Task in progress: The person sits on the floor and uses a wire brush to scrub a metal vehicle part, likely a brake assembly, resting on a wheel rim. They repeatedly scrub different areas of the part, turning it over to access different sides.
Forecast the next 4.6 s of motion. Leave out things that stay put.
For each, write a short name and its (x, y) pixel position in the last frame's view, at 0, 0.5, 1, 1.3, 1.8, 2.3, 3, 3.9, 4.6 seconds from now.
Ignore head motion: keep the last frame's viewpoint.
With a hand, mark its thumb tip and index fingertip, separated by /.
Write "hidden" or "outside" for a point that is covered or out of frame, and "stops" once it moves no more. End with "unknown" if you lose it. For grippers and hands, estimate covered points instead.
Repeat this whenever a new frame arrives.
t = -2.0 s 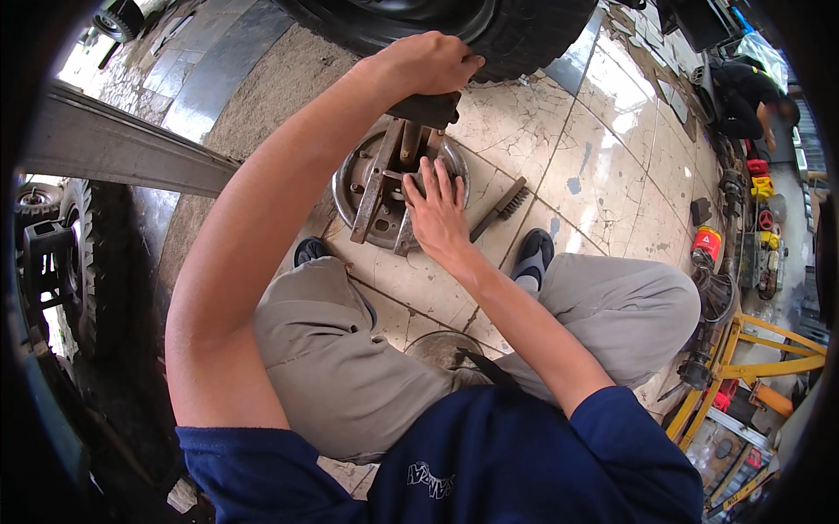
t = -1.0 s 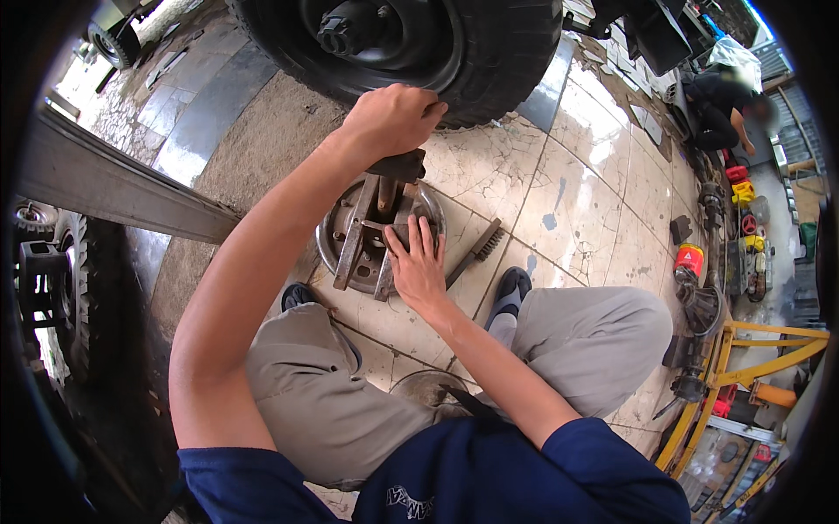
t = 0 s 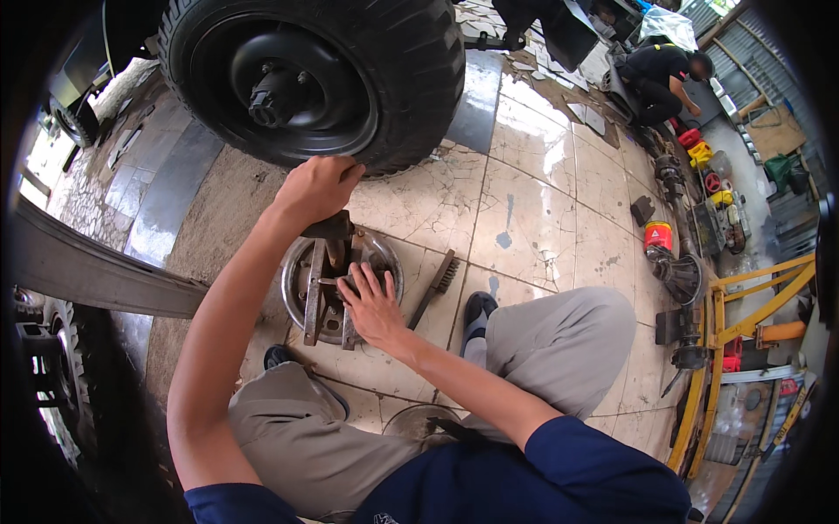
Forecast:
left hand: (359, 171)/(352, 169) (356, 170)/(351, 170) (356, 169)/(351, 170) (356, 171)/(350, 170) (357, 171)/(352, 171) (360, 169)/(352, 172) (351, 177)/(343, 174) (380, 182)/(363, 184) (377, 182)/(363, 185)

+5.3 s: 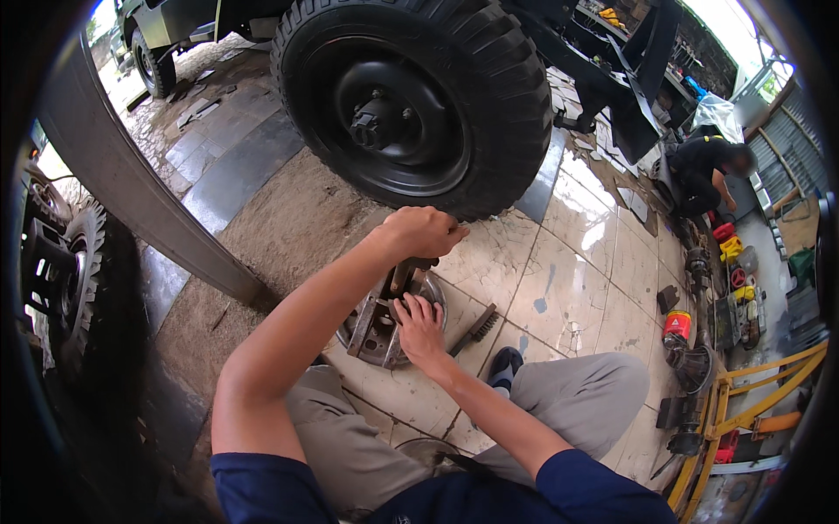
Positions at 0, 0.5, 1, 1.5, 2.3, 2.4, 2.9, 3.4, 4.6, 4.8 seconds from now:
left hand: (466, 233)/(447, 236) (460, 253)/(440, 235) (441, 215)/(420, 213) (359, 292)/(346, 276) (362, 338)/(341, 321) (354, 318)/(334, 304) (397, 200)/(385, 205) (459, 236)/(435, 229) (442, 271)/(440, 234) (442, 270)/(441, 233)

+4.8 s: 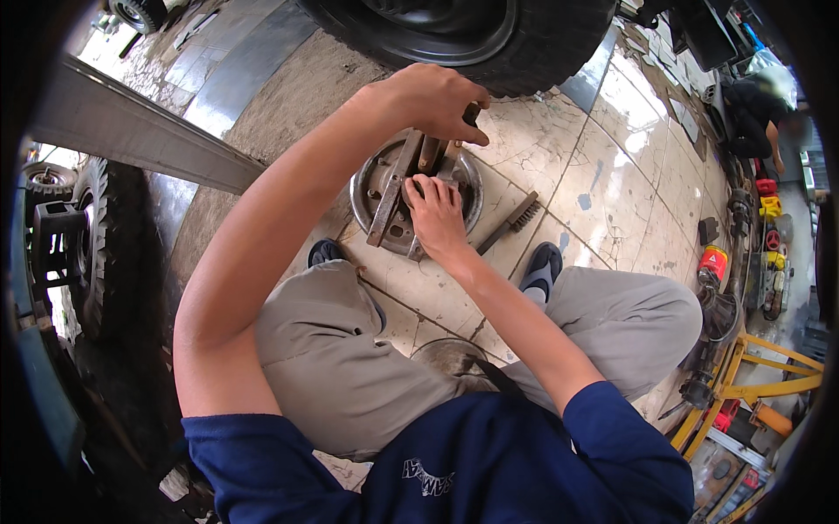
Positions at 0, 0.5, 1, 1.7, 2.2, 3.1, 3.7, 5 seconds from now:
gray-brown piece of sandpaper: (423, 193) (426, 188) (443, 202) (463, 156) (461, 160) (456, 159) (457, 160) (461, 166)
left hand: (482, 143)/(480, 101) (478, 143)/(474, 104) (479, 143)/(474, 102) (480, 143)/(477, 103) (480, 144)/(471, 115) (475, 141)/(471, 113) (471, 142)/(467, 117) (459, 151)/(472, 110)
right hand: (413, 207)/(410, 181) (414, 200)/(409, 175) (433, 220)/(432, 191) (454, 169)/(453, 147) (450, 172)/(451, 149) (445, 171)/(447, 146) (442, 175)/(446, 154) (445, 180)/(450, 155)

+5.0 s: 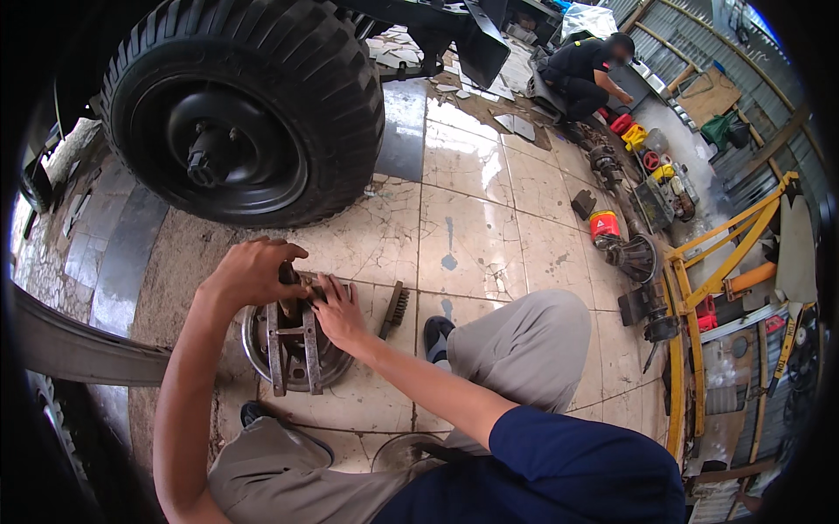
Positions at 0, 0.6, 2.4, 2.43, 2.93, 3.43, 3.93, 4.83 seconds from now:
rusty metal bracket with two prongs: (290, 321) (288, 319) (281, 329) (282, 331) (282, 328) (283, 322) (278, 334) (295, 313)
gray-brown piece of sandpaper: (324, 293) (324, 291) (278, 359) (280, 361) (276, 358) (261, 338) (272, 342) (291, 349)
left hand: (299, 296)/(298, 253) (301, 295)/(298, 254) (308, 299)/(306, 264) (309, 300)/(307, 265) (310, 295)/(304, 261) (312, 287)/(306, 257) (310, 301)/(300, 275) (314, 310)/(310, 274)
right hand: (316, 312)/(310, 289) (314, 309)/(310, 291) (276, 382)/(259, 367) (277, 381)/(260, 366) (275, 377)/(259, 362) (257, 354)/(239, 345) (251, 348)/(244, 343) (287, 372)/(273, 352)

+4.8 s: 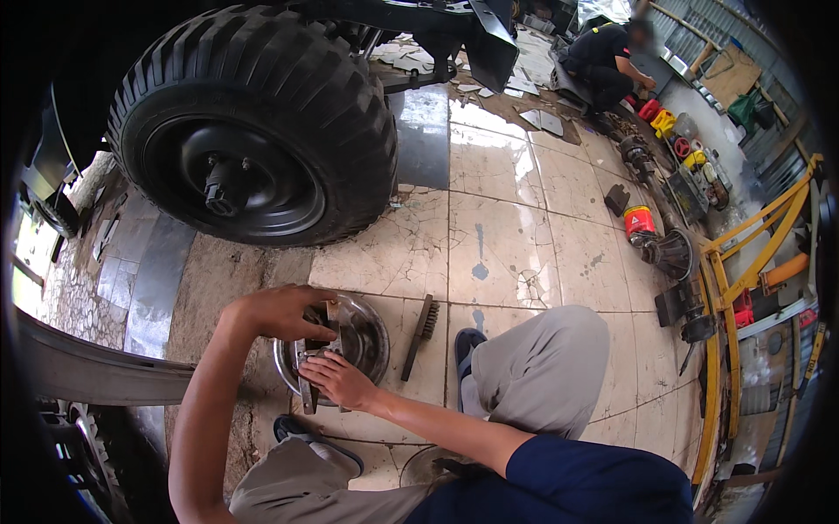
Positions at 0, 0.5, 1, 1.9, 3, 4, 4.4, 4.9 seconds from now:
gray-brown piece of sandpaper: (319, 368) (334, 370) (332, 369) (344, 361) (350, 349) (361, 353) (353, 352) (347, 372)
left hand: (333, 338)/(330, 300) (327, 279)/(313, 278) (316, 282)/(312, 279) (329, 276)/(324, 269) (325, 268)/(336, 252) (332, 272)/(340, 260) (335, 274)/(332, 271) (328, 276)/(321, 274)
right hand: (315, 390)/(300, 372) (325, 387)/(314, 372) (324, 387)/(313, 372) (344, 381)/(327, 365) (350, 363)/(340, 343) (374, 365)/(344, 360) (364, 371)/(335, 367) (356, 388)/(331, 374)

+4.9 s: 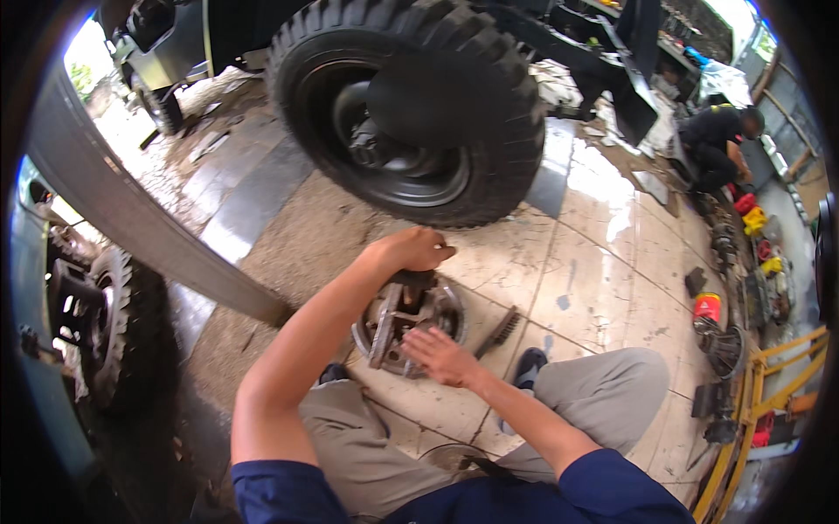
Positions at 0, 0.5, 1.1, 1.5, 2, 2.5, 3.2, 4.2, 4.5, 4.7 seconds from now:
gray-brown piece of sandpaper: (422, 346) (430, 339) (426, 336) (424, 343) (416, 353) (409, 367) (407, 364) (411, 362) (422, 348) (420, 350)
right hand: (423, 364)/(407, 342) (424, 358)/(413, 335) (428, 363)/(411, 342) (425, 367)/(409, 345) (422, 379)/(401, 359) (410, 401)/(393, 377) (405, 392)/(396, 373) (416, 390)/(397, 367) (421, 379)/(405, 356) (422, 379)/(404, 359)

